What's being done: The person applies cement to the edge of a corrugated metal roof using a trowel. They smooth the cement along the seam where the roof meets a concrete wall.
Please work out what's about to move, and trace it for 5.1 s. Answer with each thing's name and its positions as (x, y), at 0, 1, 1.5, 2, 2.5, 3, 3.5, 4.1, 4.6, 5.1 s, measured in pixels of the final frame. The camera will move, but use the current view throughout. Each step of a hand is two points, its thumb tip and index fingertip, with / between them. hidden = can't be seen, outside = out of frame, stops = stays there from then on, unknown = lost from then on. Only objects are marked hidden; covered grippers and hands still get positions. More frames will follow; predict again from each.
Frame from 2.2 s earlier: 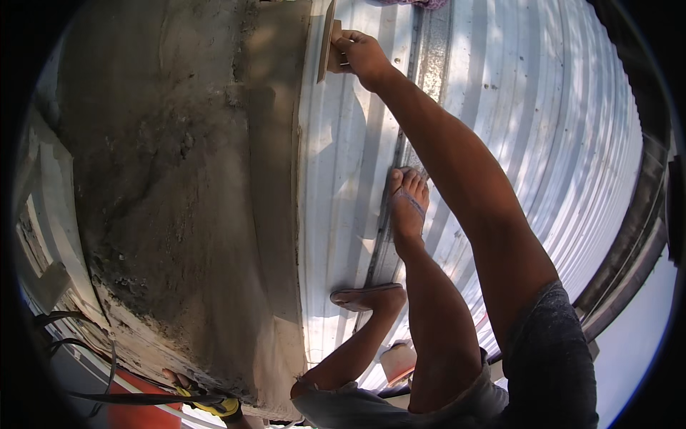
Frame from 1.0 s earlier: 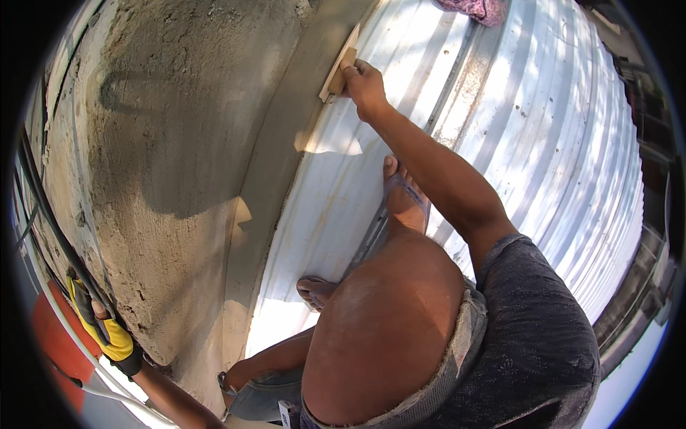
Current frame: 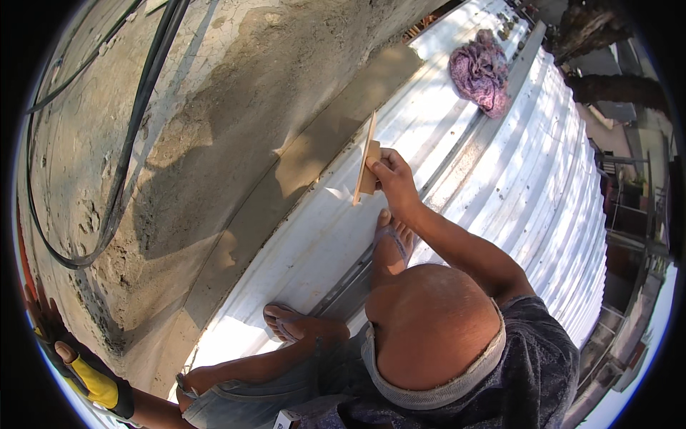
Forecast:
wooden plastering float: (367, 161) (400, 91) (345, 151) (342, 157) (286, 194) (201, 303) (189, 323) (197, 314) (272, 211) (202, 303)
right hand: (370, 160)/(370, 156) (400, 86)/(405, 79) (340, 150)/(354, 138) (361, 154)/(345, 144) (307, 190)/(280, 186) (213, 293)/(194, 292) (194, 316)/(183, 307) (209, 303)/(193, 301) (286, 212)/(261, 206) (212, 302)/(202, 297)

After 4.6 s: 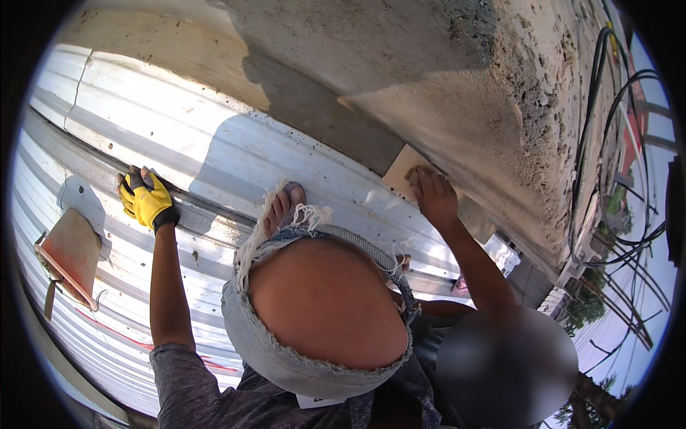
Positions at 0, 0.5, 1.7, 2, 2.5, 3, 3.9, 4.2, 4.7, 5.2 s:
wooden plastering float: (414, 176) (286, 91) (480, 232) (479, 231) (467, 235) (464, 235) (467, 209) (392, 158) (180, 51) (118, 33)
left hand: (146, 168)/(133, 167) (140, 173)/(126, 171) (137, 167)/(119, 166) (118, 161)/(100, 165) (115, 166)/(97, 172) (98, 124)/(74, 129) (128, 150)/(98, 150) (162, 156)/(129, 162) (110, 159)/(84, 169) (110, 154)/(91, 157)
right hand: (407, 184)/(414, 162) (279, 101)/(281, 82) (476, 235)/(479, 225) (470, 229)/(472, 222) (476, 266)/(476, 261) (454, 241)/(460, 234) (464, 220)/(466, 204) (402, 173)/(392, 155) (203, 57)/(192, 39) (135, 34)/(131, 21)

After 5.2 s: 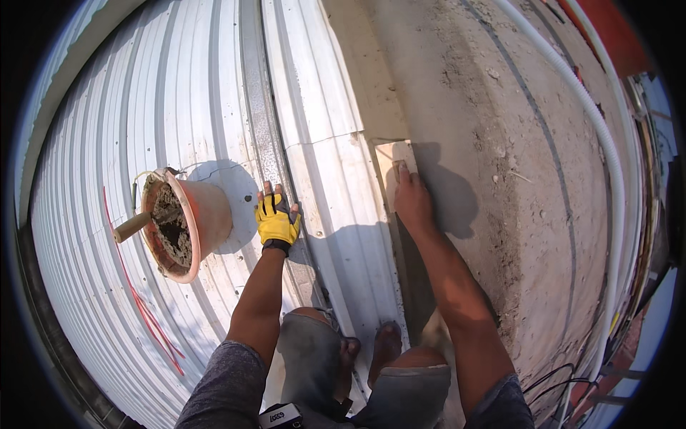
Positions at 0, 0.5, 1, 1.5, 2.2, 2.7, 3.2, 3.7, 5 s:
wooden plastering float: (399, 174) (389, 122) (385, 111) (350, 9) outside (359, 71) (348, 9) (389, 151) outside
left hand: (293, 208)/(278, 186) (245, 139)/(231, 125) (266, 81)/(243, 63) (281, 96)/(254, 80) (276, 100)/(249, 83) (269, 104)/(249, 80) (272, 100)/(255, 67) (276, 100)/(257, 71) outside
right hand: (399, 185)/(404, 167) (383, 133)/(390, 117) (383, 132)/(396, 117) (350, 27)/(357, 23) (329, 12)/(341, 9) (349, 98)/(364, 99) (343, 25)/(349, 21) (389, 182)/(404, 177) outside

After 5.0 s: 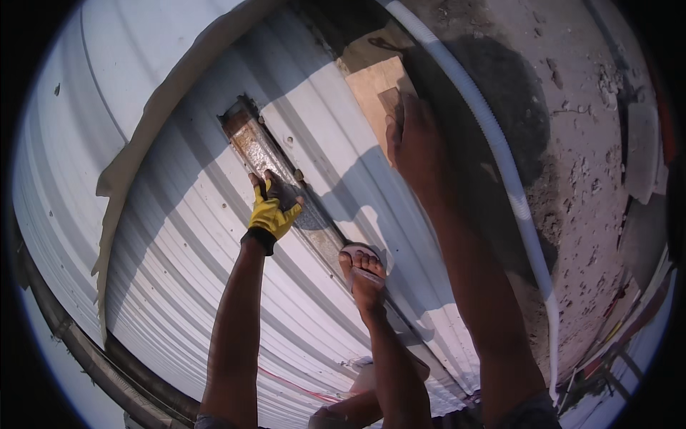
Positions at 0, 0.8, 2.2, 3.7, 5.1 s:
wooden plastering float: (388, 102) (360, 27) (408, 94) (400, 83) (442, 177)
left hand: (294, 205)/(266, 172) (314, 206)/(282, 177) (299, 149)/(274, 129) (299, 145)/(277, 125) (292, 140)/(270, 119)
right hand: (391, 124)/(405, 98) (364, 48)/(374, 47) (407, 108)/(417, 87) (410, 105)/(418, 91) (443, 197)/(454, 183)

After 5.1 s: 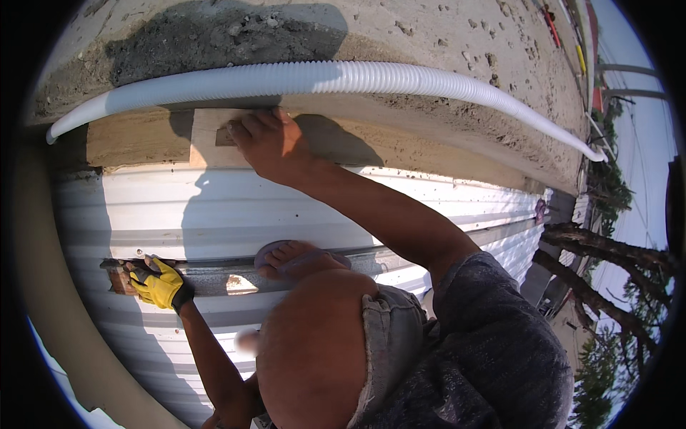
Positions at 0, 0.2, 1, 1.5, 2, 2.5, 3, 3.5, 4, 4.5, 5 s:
wooden plastering float: (228, 137) (418, 155) (217, 183) (129, 157) (86, 165) (81, 165) (84, 158) (114, 151) (106, 151) (91, 160) (91, 168)
left hand: (149, 253)/(127, 261) (148, 255)/(126, 264) (200, 208)/(186, 191) (122, 164)/(116, 171) (81, 172)/(81, 177) (75, 172)/(79, 175) (76, 164)/(76, 168) (107, 157)/(102, 163) (101, 158)/(96, 164) (90, 162)/(87, 170) (87, 175)/(84, 179)
right hand: (252, 145)/(243, 125) (428, 156)/(426, 142) (276, 169)/(271, 187) (257, 201)/(250, 195) stops

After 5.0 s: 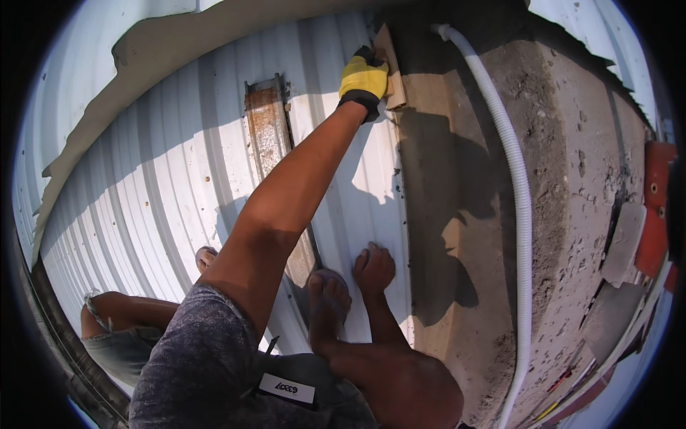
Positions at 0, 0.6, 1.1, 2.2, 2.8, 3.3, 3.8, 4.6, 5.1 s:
wooden plastering float: (388, 66) (388, 86) (429, 225) (406, 174) (417, 301) (420, 200) (411, 328) (406, 170) (433, 112)
left hand: (383, 63)/(374, 53) (384, 89)/(373, 77) (417, 213)/(405, 190) (403, 185)/(393, 164) (413, 299)/(410, 281) (413, 198)/(402, 180) (408, 319)/(404, 311) (412, 181)/(390, 165) (314, 156)/(312, 138)
right hand: (367, 250)/(373, 244) (365, 253)/(371, 246) (373, 253)/(378, 245) (356, 283)/(368, 276) (343, 289)/(348, 281) (352, 282)/(363, 274) (324, 293)/(333, 286) (403, 202)/(422, 174) (431, 110)/(440, 94)

